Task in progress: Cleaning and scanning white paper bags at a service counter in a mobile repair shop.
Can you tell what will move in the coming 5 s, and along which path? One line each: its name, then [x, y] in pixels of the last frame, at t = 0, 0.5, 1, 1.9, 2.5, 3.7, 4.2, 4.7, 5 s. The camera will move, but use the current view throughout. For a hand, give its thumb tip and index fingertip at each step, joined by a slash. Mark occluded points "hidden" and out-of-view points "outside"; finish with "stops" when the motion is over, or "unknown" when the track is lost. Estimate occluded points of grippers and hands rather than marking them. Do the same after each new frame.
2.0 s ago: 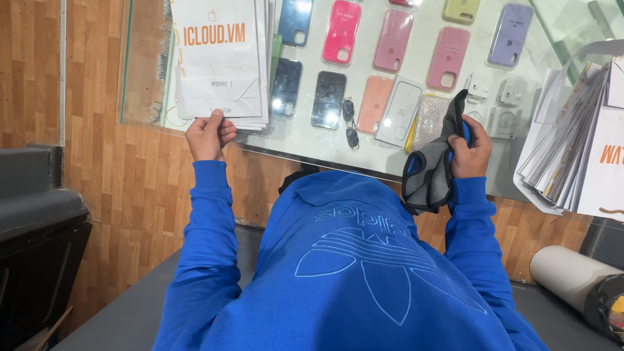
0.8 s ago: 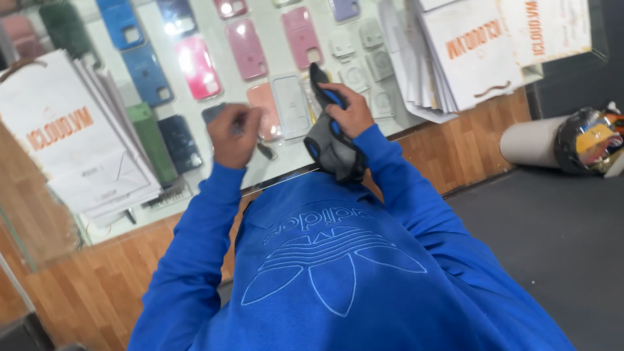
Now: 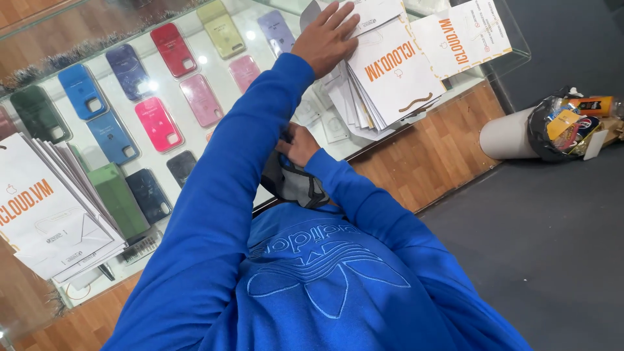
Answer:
gray and blue cleaning cloth: [291, 177] [288, 176] [284, 176] [275, 171] [245, 181] [222, 210] [221, 180] [223, 165] [218, 178]
white paper bag with orange lettering: [390, 59] [387, 60] [351, 58] [156, 143] [118, 171] stops
left hand: [343, 49]/[352, 40] [336, 45]/[340, 45] [287, 32]/[287, 32] [159, 178]/[156, 174] [206, 208]/[203, 203] [216, 222]/[212, 208] [227, 217]/[219, 207] [225, 219]/[213, 205] [225, 218]/[215, 209]
right hand: [271, 142]/[271, 129] [274, 141]/[269, 128] [276, 142]/[265, 126] [273, 143]/[265, 124] [236, 162]/[216, 149] [205, 200]/[188, 198] [193, 171]/[173, 166] [189, 135]/[171, 121] [188, 169]/[164, 162]

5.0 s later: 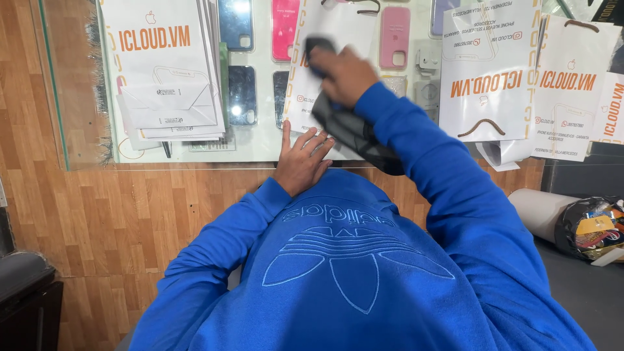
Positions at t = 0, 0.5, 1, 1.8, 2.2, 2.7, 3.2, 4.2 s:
gray and blue cleaning cloth: [344, 117] [337, 99] [335, 144] [343, 150] [370, 100] [352, 149] [371, 109] [380, 145]
left hand: [331, 159]/[329, 146] [331, 160]/[331, 142] [329, 160]/[327, 145] [327, 160]/[329, 145] [332, 159]/[334, 140] [331, 159]/[332, 140] [334, 160]/[334, 138] [352, 165]/[351, 130]
right hand: [322, 92]/[302, 71] [319, 50]/[307, 25] [318, 126]/[297, 116] [330, 135]/[311, 124] [361, 52]/[348, 27] [340, 137]/[321, 127] [358, 77]/[344, 54] [390, 122]/[384, 101]

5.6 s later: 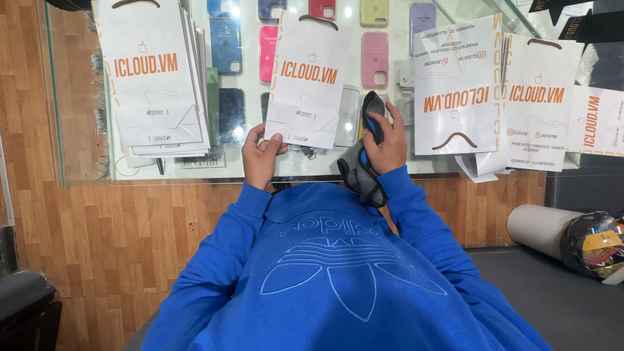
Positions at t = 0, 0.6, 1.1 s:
gray and blue cleaning cloth: [363, 156] [349, 158] [326, 157]
left hand: [277, 135]/[267, 125] [315, 162]/[308, 140] [306, 163]/[307, 145]
right hand: [369, 128]/[371, 111] [343, 138]/[335, 123] [315, 143]/[307, 128]

